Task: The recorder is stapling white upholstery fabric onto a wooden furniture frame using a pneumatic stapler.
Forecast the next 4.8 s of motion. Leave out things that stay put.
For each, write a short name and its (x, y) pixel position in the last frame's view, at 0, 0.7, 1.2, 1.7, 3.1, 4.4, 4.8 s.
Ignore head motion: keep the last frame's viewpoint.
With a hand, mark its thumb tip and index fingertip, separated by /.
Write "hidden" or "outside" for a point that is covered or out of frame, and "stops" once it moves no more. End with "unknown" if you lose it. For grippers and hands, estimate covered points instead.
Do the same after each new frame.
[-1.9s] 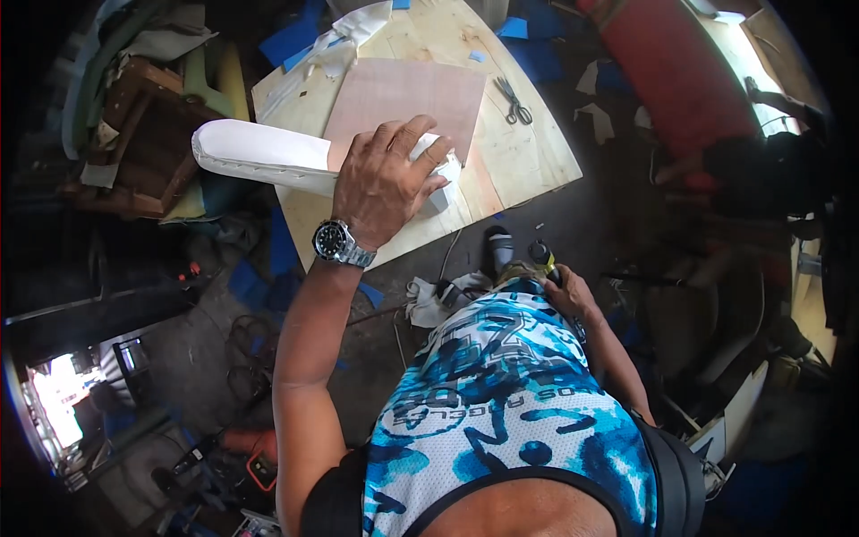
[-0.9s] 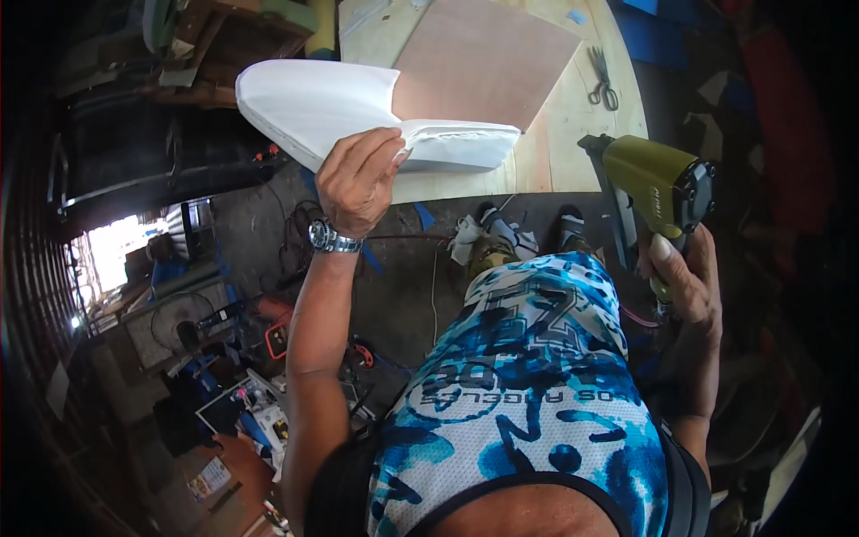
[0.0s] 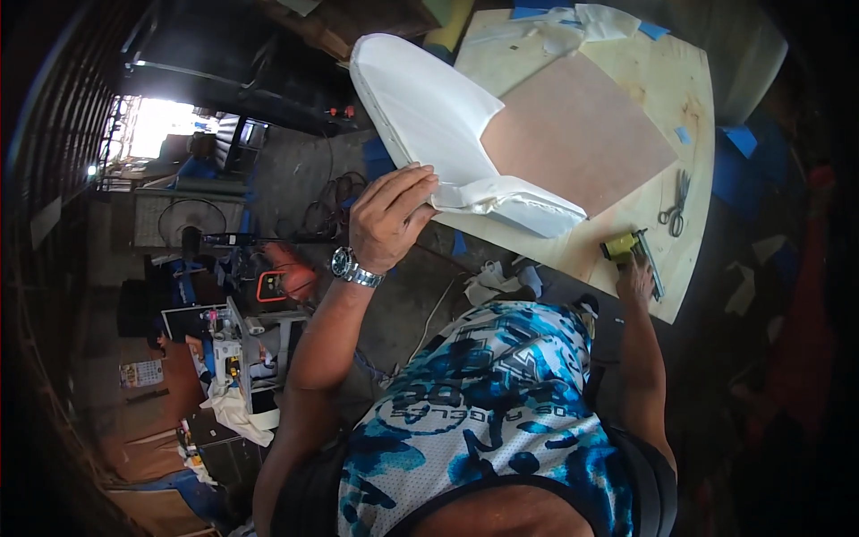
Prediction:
wooden chair frame with white fabric: (486, 150) (468, 148) (472, 145) (489, 149) (507, 153) (539, 165) (526, 152)
left hand: (425, 206)/(432, 177) (467, 211)/(470, 193) (484, 206)/(489, 193) (488, 198)/(491, 193) (492, 204)/(492, 200) (460, 209)/(476, 194) (465, 202)/(476, 181)
right hand: (624, 272)/(633, 248) (495, 220)/(497, 193) (499, 200)/(505, 194) (508, 208)/(510, 189) (505, 212)/(510, 194) (479, 202)/(489, 198) (477, 194)/(485, 183)

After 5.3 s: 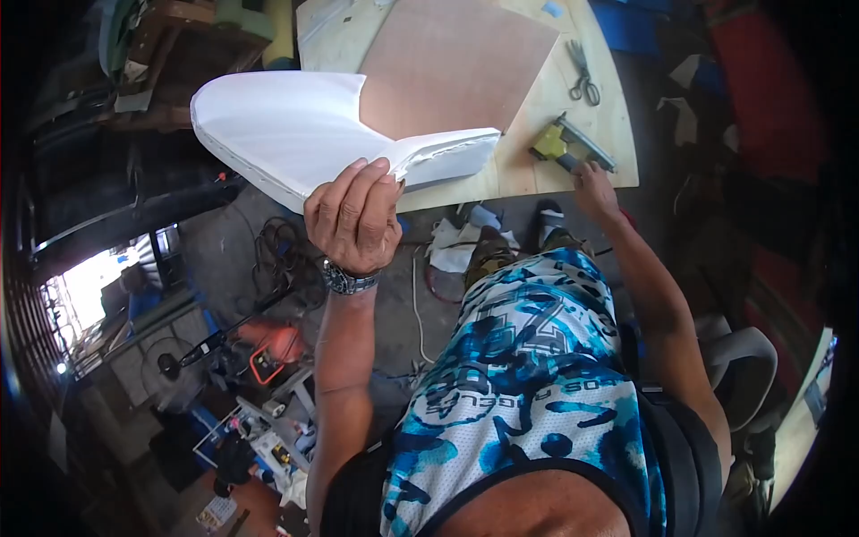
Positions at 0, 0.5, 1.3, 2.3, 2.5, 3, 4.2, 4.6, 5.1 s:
wooden chair frame with white fabric: (376, 118) (385, 112) (343, 140) (348, 137) (335, 158) (342, 158) (376, 139) (436, 146) (372, 143)
olive-green pneumatic stapler: (569, 148) (567, 141) (554, 205) (486, 184) (560, 193) (562, 248) (527, 206) (573, 271) (524, 296)
left hand: (389, 181)/(388, 177) (363, 182)/(358, 179) (347, 184)/(352, 163) (369, 186)/(363, 161) (290, 222)/(293, 182) (391, 211)/(380, 208) (400, 216)/(385, 202) (403, 221)/(394, 190) (381, 218)/(382, 184)
right hand: (574, 178)/(574, 172) (563, 168)/(570, 150) (612, 224)/(551, 209) (515, 191)/(499, 237) (616, 208)/(558, 218) (590, 324)/(565, 278) (540, 284)/(522, 260) (580, 352)/(557, 280) (512, 375)/(526, 326)

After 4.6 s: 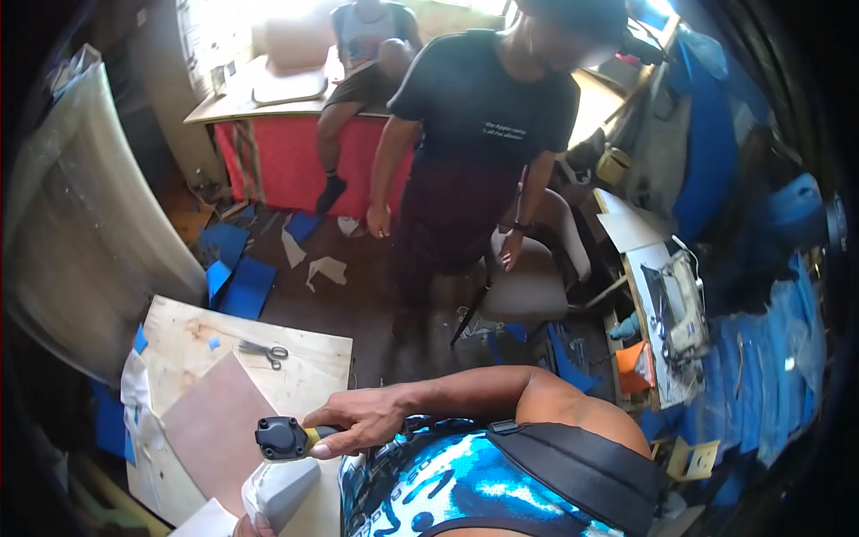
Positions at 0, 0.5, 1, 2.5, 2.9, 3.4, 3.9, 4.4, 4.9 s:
wooden chair frame with white fabric: (228, 477) (218, 506) (220, 521) (221, 503) (226, 522) (226, 527) (220, 533) (226, 521) (230, 524)
olive-green pneumatic stapler: (289, 439) (304, 472) (328, 464) (308, 458) (342, 492) (348, 480) (339, 496) (340, 504) (355, 516)
left hand: (261, 516)/(251, 514) (263, 529)/(248, 519) (263, 511)/(253, 502) (262, 505)/(254, 494) (268, 513)/(245, 497) (268, 501)/(246, 492) (252, 517)/(229, 499) (213, 515)/(204, 504) (219, 516)/(209, 504)
right hand: (315, 449)/(313, 448) (345, 493)/(338, 475) (369, 482)/(339, 455) (363, 502)/(344, 473) (387, 518)/(376, 501) (386, 516)/(362, 478) (374, 529)/(362, 507) outside/(367, 524) outside/(375, 533)

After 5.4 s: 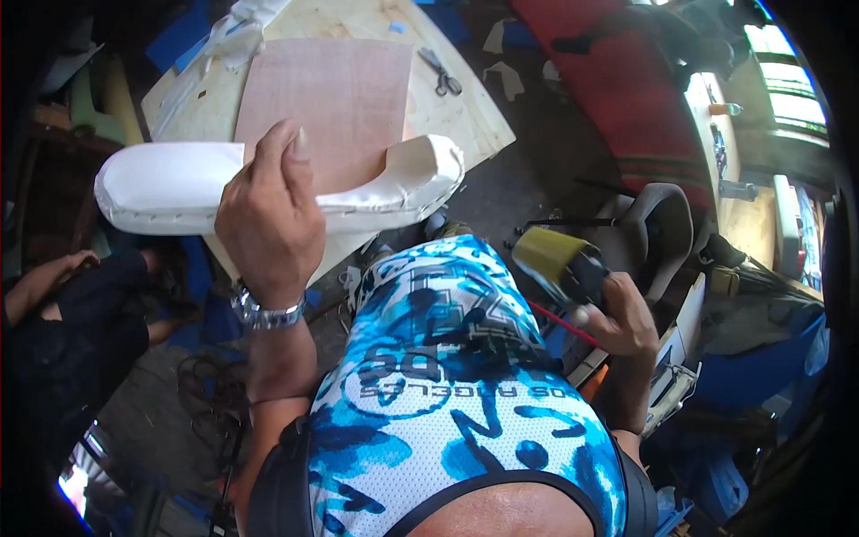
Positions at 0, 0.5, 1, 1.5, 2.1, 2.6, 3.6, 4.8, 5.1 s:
wooden chair frame with white fabric: (302, 154) (308, 145) (287, 171) (303, 167) (296, 154) (256, 143) (257, 187) (319, 159) (329, 178)
olive-green pneumatic stapler: (560, 268) (561, 191) (472, 167) (492, 178) (471, 187) (459, 196) (473, 170) hidden hidden
left hand: (301, 145)/(296, 125) (462, 224)/(389, 170) (419, 247)/(345, 188) (388, 222)/(357, 203) (336, 261)/(306, 238) (349, 257)/(273, 243) (70, 172)/(58, 177) (240, 357)/(207, 364) (283, 365)/(261, 363)
right hand: (566, 314)/(562, 281) (616, 204)/(561, 208) (553, 147)/(500, 185) (506, 172)/(503, 183) (481, 200)/(468, 174) (474, 210)/(462, 180) (456, 203)/(458, 188) (529, 106)/(499, 122) (511, 135)/(502, 148)

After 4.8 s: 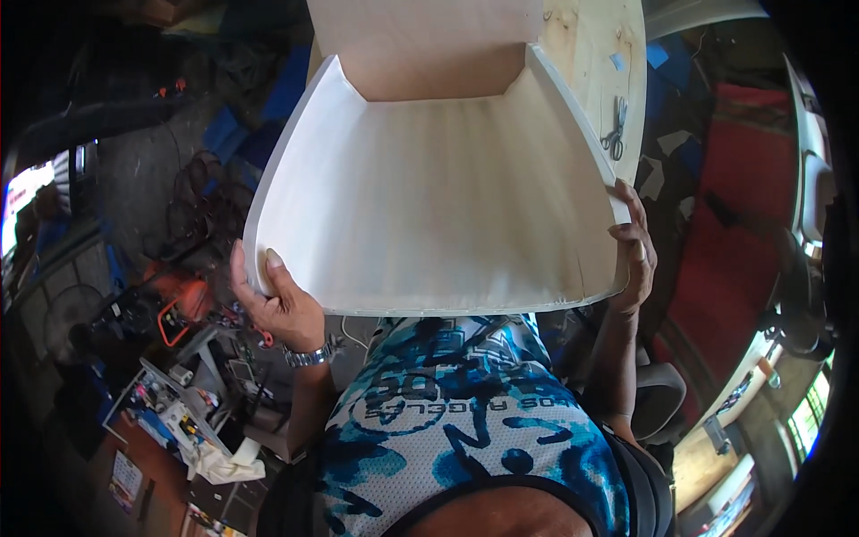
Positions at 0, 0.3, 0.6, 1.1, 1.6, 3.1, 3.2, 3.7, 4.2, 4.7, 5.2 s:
wooden chair frame with white fabric: (436, 154) (440, 154) (469, 165) (480, 167) (466, 164) (484, 160) (472, 156) (476, 154) (496, 150) (489, 152) (504, 152)
olive-green pneumatic stapler: hidden hidden hidden hidden hidden (633, 176) (633, 176) (633, 175) (749, 103) (657, 80) (525, 44)
left hand: (268, 257)/(237, 245) (299, 267)/(284, 248) (354, 233)/(332, 196) (370, 239)/(346, 191) (351, 254)/(327, 208) (527, 113)/(524, 96) (525, 113)/(521, 96) (533, 115)/(528, 95) (552, 113)/(535, 93) (560, 107)/(543, 88) (557, 106)/(542, 89)
right hand: (641, 252)/(610, 235) (610, 247)/(596, 245) (541, 276)/(552, 249) (530, 170)/(548, 152) (514, 120)/(532, 105) (668, 168)/(670, 166) (633, 199)/(640, 190) (611, 221)/(623, 209) (744, 138)/(746, 139) (689, 107)/(698, 97) (549, 39)/(585, 58)

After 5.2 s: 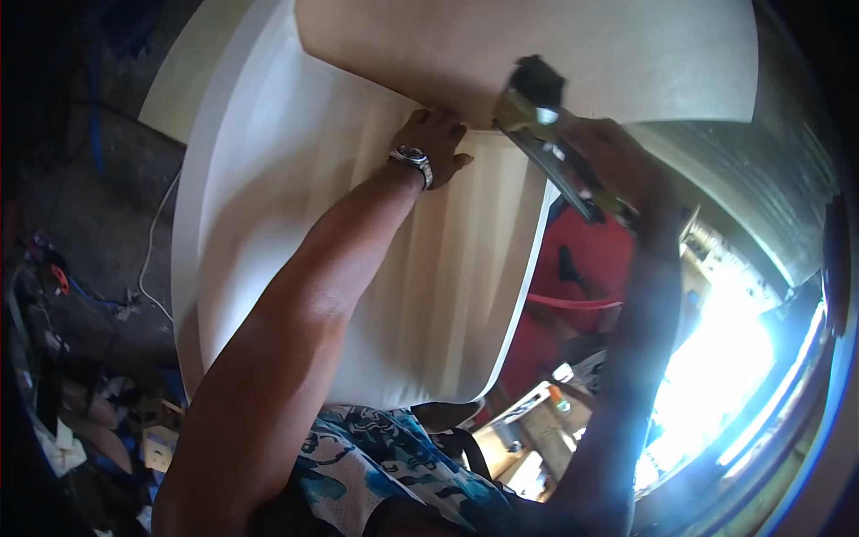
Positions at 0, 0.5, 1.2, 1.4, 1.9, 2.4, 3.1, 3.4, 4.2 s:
wooden chair frame with white fabric: (376, 175) (384, 180) (382, 180) (383, 184) (390, 180) (348, 175) (351, 195) (353, 196) (398, 190)
olive-green pneumatic stapler: (550, 134) (498, 147) (485, 152) (491, 139) (465, 136) (530, 202) (396, 108) (408, 100) (644, 318)
left hand: (468, 155)/(461, 126) (472, 158)/(462, 130) (467, 152)/(466, 129) (469, 152)/(468, 127) (474, 158)/(472, 133) (339, 56)/(347, 43) (226, 110)/(230, 102) (230, 102)/(232, 95) (205, 361)/(170, 319)
right hand: (558, 128)/(566, 164) (523, 128)/(511, 169) (515, 134)/(504, 170) (504, 135)/(506, 161) (485, 132)/(503, 152) (536, 153)/(499, 161) (388, 63)/(396, 97) (388, 60)/(400, 97) (618, 277)/(594, 269)

